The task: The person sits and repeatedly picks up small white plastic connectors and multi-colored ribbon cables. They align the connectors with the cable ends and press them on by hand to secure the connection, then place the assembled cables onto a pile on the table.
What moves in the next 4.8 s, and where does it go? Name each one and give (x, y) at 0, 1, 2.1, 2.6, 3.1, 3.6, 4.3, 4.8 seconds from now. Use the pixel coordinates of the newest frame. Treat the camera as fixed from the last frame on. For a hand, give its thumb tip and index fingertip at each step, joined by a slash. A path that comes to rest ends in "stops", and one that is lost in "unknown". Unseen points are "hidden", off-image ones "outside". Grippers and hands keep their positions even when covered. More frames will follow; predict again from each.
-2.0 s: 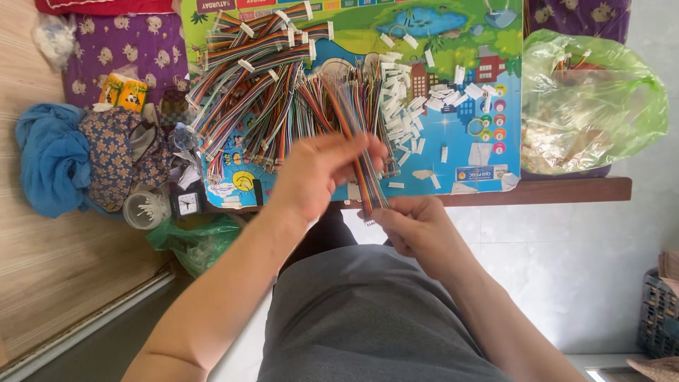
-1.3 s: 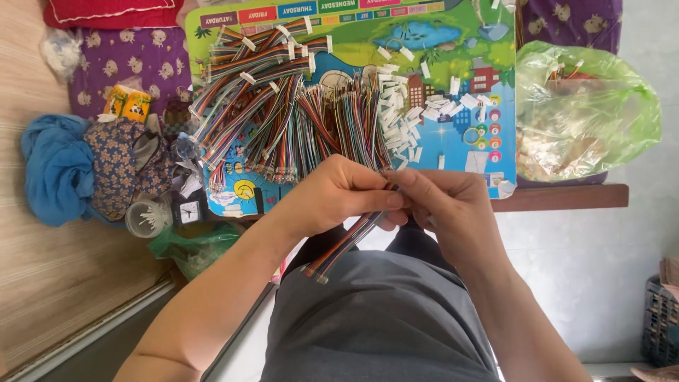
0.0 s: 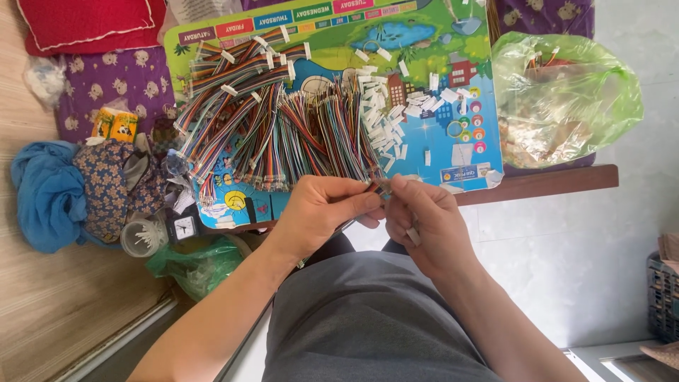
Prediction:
multi-colored ribbon cable: (342, 224) (333, 244) (321, 244) (323, 242) (305, 225) (327, 222) (317, 236) (316, 234)
small white plastic connector: hidden (383, 198) (383, 223) (382, 227) (377, 219) (384, 202) (388, 205) (385, 192)
handful of white plastic connectors: (413, 235) (407, 223) (431, 248) (427, 250) (416, 225) (423, 231) (431, 227) (421, 197)
left hand: (379, 201)/(384, 196) (378, 230)/(380, 230) (368, 247)/(366, 248) (367, 245)/(366, 248) (367, 230)/(368, 235) (368, 196)/(373, 210) (366, 201)/(369, 211) (371, 190)/(364, 204)
right hand: (397, 177)/(394, 213) (390, 190)/(376, 183) (389, 233)/(379, 218) (385, 236)/(380, 224) (377, 229)/(377, 219) (384, 209)/(380, 198) (395, 210)/(385, 202) (387, 200)/(383, 190)

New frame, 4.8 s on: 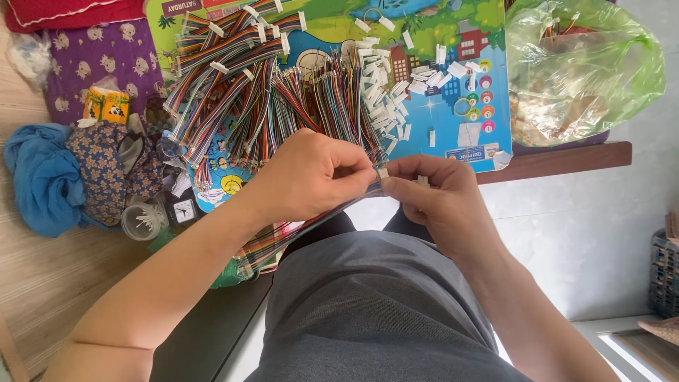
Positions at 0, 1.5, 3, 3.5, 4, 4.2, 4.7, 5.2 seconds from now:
multi-colored ribbon cable: (310, 224) (304, 184) (198, 56) (192, 59) stops
small white plastic connector: (383, 177) (378, 175) (244, 47) (236, 54) stops
left hand: (368, 177)/(360, 192) (363, 179)/(352, 193) (241, 57)/(235, 43) (336, 162)/(327, 179) (342, 149)/(325, 173) (334, 152)/(328, 168) (362, 162)/(363, 175) (329, 100)/(348, 119)
right hand: (385, 187)/(381, 175) (379, 183)/(376, 175) (338, 171)/(358, 166) (343, 181)/(352, 175) (337, 178)/(344, 176) (336, 173)/(344, 174) (357, 179)/(352, 190) (371, 205)/(363, 211)

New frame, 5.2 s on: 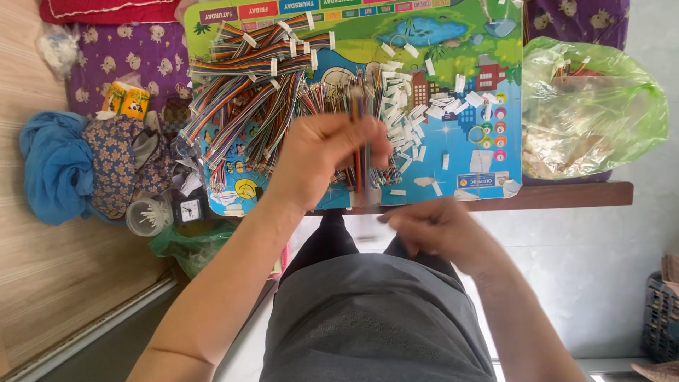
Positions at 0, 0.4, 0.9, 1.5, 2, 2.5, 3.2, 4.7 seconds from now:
multi-colored ribbon cable: (360, 146) (382, 225) (380, 233) (381, 242) (372, 226) (353, 213) (356, 224) (336, 218)
small white plastic connector: hidden hidden hidden hidden hidden (414, 187) (408, 193) (408, 204)
handful of white plastic connectors: hidden (453, 209) (464, 217) (453, 217) (443, 213) (435, 210) (438, 212) (451, 224)
left hand: (372, 121)/(385, 140) (416, 209)/(411, 218) (412, 214)/(412, 220) (419, 220)/(419, 227) (418, 187)/(417, 199) (389, 179)/(394, 185) (407, 218)/(402, 224) (395, 220)/(397, 222)
right hand: (393, 224)/(383, 229) (430, 162)/(434, 203) (439, 178)/(413, 187) (427, 161)/(429, 211) (421, 156)/(404, 179) (423, 186)/(405, 162) (402, 191)/(395, 171) (419, 216)/(405, 198)

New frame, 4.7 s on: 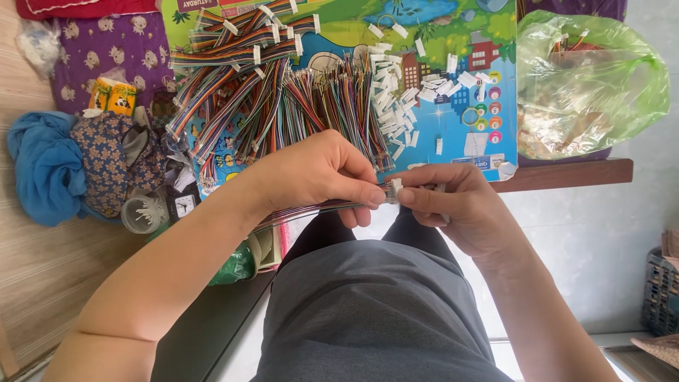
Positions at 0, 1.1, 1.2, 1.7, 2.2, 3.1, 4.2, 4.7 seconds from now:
multi-colored ribbon cable: (320, 207) (324, 208) (323, 207) (324, 195) (323, 196) (333, 202) (346, 208) (342, 206)
handful of white plastic connectors: (440, 207) (432, 195) (431, 192) (428, 193) (426, 195) (431, 197) (442, 223) (446, 227)
left hand: (380, 207)/(383, 208) (378, 209)/(378, 216) (380, 203)/(380, 212) (382, 192)/(375, 209) (376, 192)/(376, 211) (376, 183)/(380, 199) (365, 180)/(365, 191) (388, 182)/(381, 198)
right hand: (407, 201)/(392, 182) (398, 199)/(387, 191) (398, 199)/(389, 189) (393, 189)/(392, 178) (390, 193)/(390, 184) (394, 199)/(392, 191) (408, 196)/(397, 189) (409, 199)/(400, 192)

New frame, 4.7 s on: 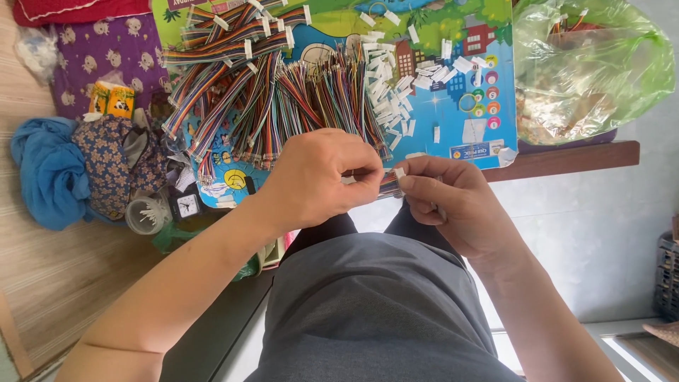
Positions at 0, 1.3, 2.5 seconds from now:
multi-colored ribbon cable: (334, 195) (324, 179) (254, 109)
small white plastic connector: (400, 176) (394, 173) (312, 83)
handful of white plastic connectors: (440, 212) (431, 182) hidden
left hand: (379, 168)/(373, 185) (386, 173)/(384, 181) (306, 94)/(311, 110)
right hand: (402, 185)/(392, 179) (393, 183)/(392, 177) (396, 142)/(395, 145)

